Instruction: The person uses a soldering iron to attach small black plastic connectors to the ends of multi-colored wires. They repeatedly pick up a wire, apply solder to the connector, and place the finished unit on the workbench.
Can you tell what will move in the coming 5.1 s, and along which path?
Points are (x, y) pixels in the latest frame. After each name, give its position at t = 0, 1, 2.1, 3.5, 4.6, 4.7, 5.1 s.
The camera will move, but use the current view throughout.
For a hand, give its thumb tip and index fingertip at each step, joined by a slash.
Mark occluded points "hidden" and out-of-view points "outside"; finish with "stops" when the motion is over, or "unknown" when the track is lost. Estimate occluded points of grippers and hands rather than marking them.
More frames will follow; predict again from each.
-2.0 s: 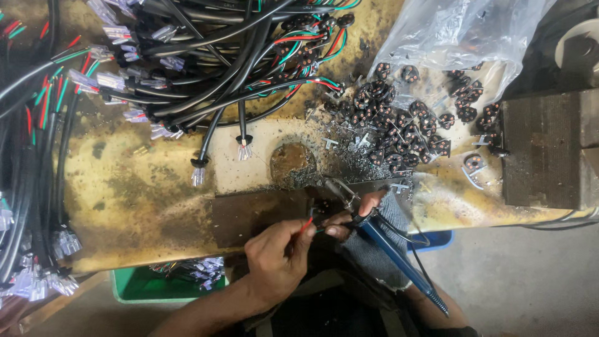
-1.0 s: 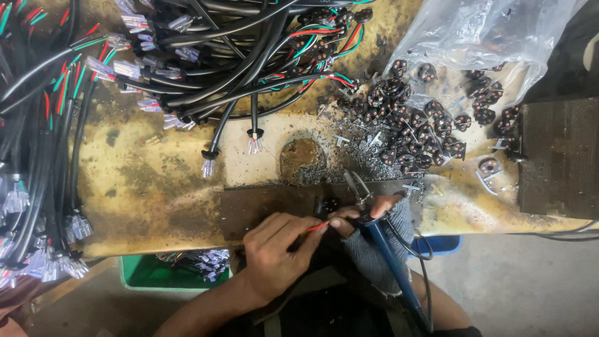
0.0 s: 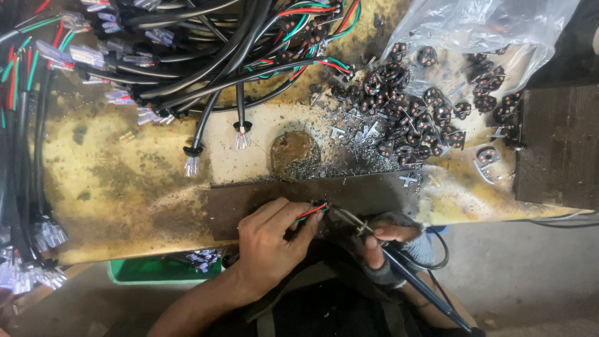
blue-handled soldering iron: (398, 262) (402, 268) (387, 270) (373, 238) (374, 248) (367, 244) (364, 245)
black cable with red and green wires: (303, 215) (310, 212) (308, 209) (298, 218) (315, 215) (316, 212) (310, 240)
left hand: (317, 213)/(310, 210) (320, 215)/(310, 210) (319, 213)/(309, 209) (306, 209)/(299, 210) (314, 224)/(309, 225) (313, 217)/(307, 218) (324, 240)/(324, 238)
right hand: (363, 234)/(371, 239) (367, 226)/(369, 223) (358, 232)/(369, 230) (327, 216)/(350, 205) (342, 242)/(362, 227) (338, 239)/(354, 226) (336, 235)/(349, 219)

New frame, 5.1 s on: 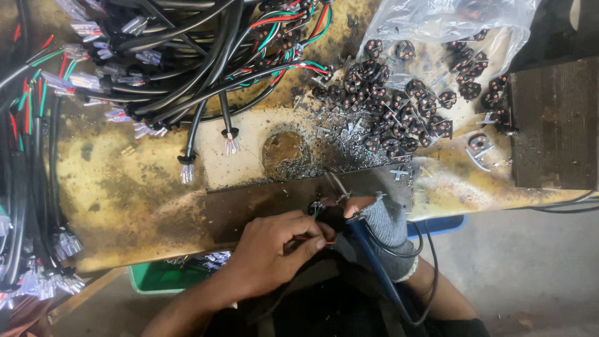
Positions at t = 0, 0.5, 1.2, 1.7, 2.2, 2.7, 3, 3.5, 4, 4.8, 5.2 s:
blue-handled soldering iron: (365, 242) (370, 243) (395, 269) (404, 262) (395, 269) (400, 260) (392, 249) (407, 185) (396, 220) (404, 235) (398, 233)
black cable with red and green wires: (309, 240) (305, 218) (313, 214) (314, 215) (314, 211) (315, 209) (314, 210) (313, 209) (316, 208) (317, 210) (306, 212)
small round black connector: hidden hidden hidden hidden hidden hidden hidden hidden (365, 187) (342, 205) (354, 196)
left hand: (323, 239)/(323, 236) (315, 218)/(305, 219) (320, 218)/(308, 219) (321, 216)/(309, 217) (320, 215)/(309, 215) (318, 212)/(309, 215) (319, 214)/(308, 216) (318, 213)/(306, 215) (321, 209)/(310, 212) (320, 216)/(311, 214) (316, 212)/(295, 192)
right hand: (337, 233)/(349, 217) (338, 227)/(357, 202) (363, 242)/(363, 246) (366, 243)/(370, 246) (364, 233)/(365, 240) (371, 230)/(376, 230) (355, 227)/(367, 219) (380, 151)/(397, 140) (371, 193)/(382, 176) (367, 198)/(408, 195) (354, 205)/(390, 190)

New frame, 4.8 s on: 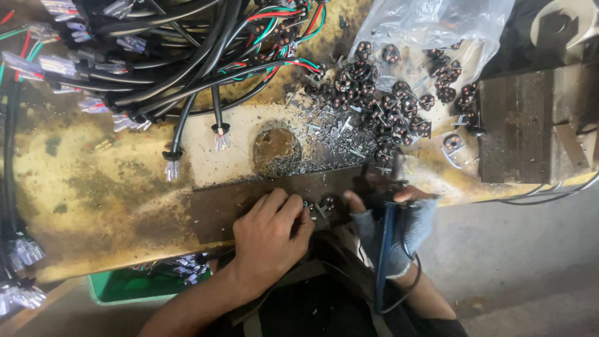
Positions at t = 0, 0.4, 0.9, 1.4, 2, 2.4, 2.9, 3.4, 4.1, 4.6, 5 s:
blue-handled soldering iron: (387, 229) (380, 228) (352, 237) (365, 223) (390, 219) (379, 224) (370, 233) (370, 232) (352, 241) (370, 267) (394, 255)
black cable with red and green wires: (301, 208) (291, 211) (292, 213) (174, 71) stops
black cable with red and green wires: hidden hidden hidden hidden (313, 222) (316, 210) (301, 207) (296, 214) (297, 216) (303, 209) (306, 216)
small round black connector: (309, 205) (308, 204) (308, 205) (274, 97) stops
small round black connector: (328, 202) (339, 194) (322, 202) (319, 194) (314, 205) stops
left hand: (305, 213)/(297, 212) (302, 210)/(282, 190) (298, 217)/(287, 195) (44, 169)/(6, 182) (294, 257)/(285, 239) (315, 224)/(295, 230) (299, 209)/(294, 210) (306, 217)/(302, 209) (303, 215)/(298, 211) (309, 210)/(302, 208) (312, 219)/(304, 213)
right hand: (351, 195)/(391, 191) (339, 202)/(373, 187) (317, 209)/(339, 201) (333, 202)/(365, 186) (349, 200)/(373, 186) (316, 215)/(320, 205) (325, 210)/(346, 199) (316, 210)/(326, 206) (316, 229)/(332, 213) (345, 238)/(353, 240) (357, 225)/(360, 227)

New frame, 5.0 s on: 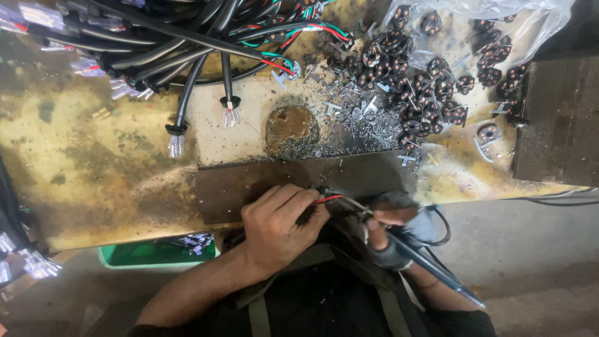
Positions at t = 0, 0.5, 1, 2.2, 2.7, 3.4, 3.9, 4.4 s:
blue-handled soldering iron: (404, 247) (404, 246) (402, 259) (376, 218) (386, 235) (389, 248) (413, 228) (366, 248)
black cable with red and green wires: (316, 201) (317, 203) (318, 200) (315, 188) (316, 188) (318, 191) (318, 186) (307, 199)
left hand: (322, 205)/(315, 198) (322, 205)/(315, 198) (323, 204)/(316, 195) (319, 195)/(312, 188) (322, 193)/(315, 188) (323, 193)/(314, 190) (323, 189)/(314, 188) (321, 204)/(315, 192)
right hand: (368, 213)/(371, 215) (371, 212)/(374, 223) (368, 221)/(366, 230) (341, 196)/(370, 189) (357, 204)/(371, 194) (367, 220)/(371, 217) (370, 217)/(370, 190) (344, 252)/(346, 226)

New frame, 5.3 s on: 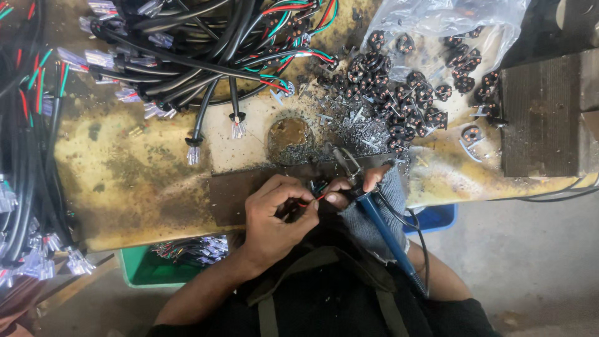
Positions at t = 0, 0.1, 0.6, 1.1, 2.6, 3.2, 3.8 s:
blue-handled soldering iron: (378, 223) (378, 221) (371, 233) (380, 237) (389, 269) (389, 270) (399, 263)
black cable with red and green wires: (304, 203) (305, 204) (302, 208) (284, 202) (310, 205) stops
small round black connector: (319, 185) (320, 186) (313, 195) (307, 204) (321, 197) stops
left hand: (313, 205)/(308, 197) (316, 202)/(309, 197) (313, 208)/(308, 205) (300, 197)/(292, 200) (319, 206)/(308, 204) (320, 203)/(307, 201) (321, 204)/(309, 199)
right hand: (331, 197)/(362, 185) (330, 199)/(363, 185) (333, 209)/(354, 198) (321, 219)/(327, 216) (356, 232)/(359, 245) (363, 239)/(366, 236) (361, 229)/(360, 242)

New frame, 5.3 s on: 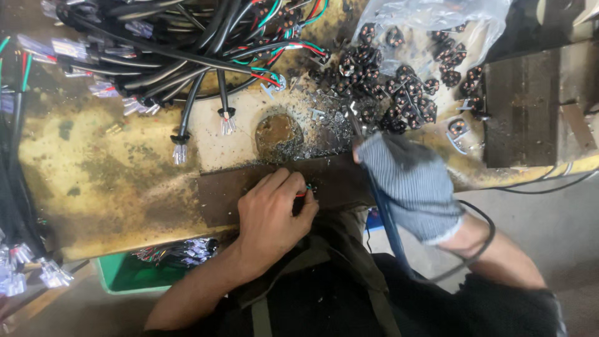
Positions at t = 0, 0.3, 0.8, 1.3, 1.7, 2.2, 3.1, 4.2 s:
blue-handled soldering iron: (382, 206) (357, 225) (367, 224) (369, 225) (370, 223) (363, 217) (371, 219) (380, 210)
black cable with red and green wires: (303, 191) (302, 195) (303, 196) (308, 193) (307, 194) (201, 61) stops
black cable with red and green wires: hidden hidden hidden hidden hidden hidden (316, 203) (318, 188)
left hand: (311, 194)/(299, 194) (309, 203)/(299, 196) (310, 199)/(299, 198) (314, 201)/(307, 195) (310, 197)/(297, 191) (71, 160)/(32, 139) (315, 216)/(308, 209) (304, 205)/(306, 188)
right hand: (366, 172)/(354, 153) (344, 188)/(333, 174) (326, 200)/(356, 188) (328, 193)/(354, 186) (328, 192)/(355, 188) (315, 198)/(348, 181) (328, 198)/(345, 194) (327, 198)/(352, 172)

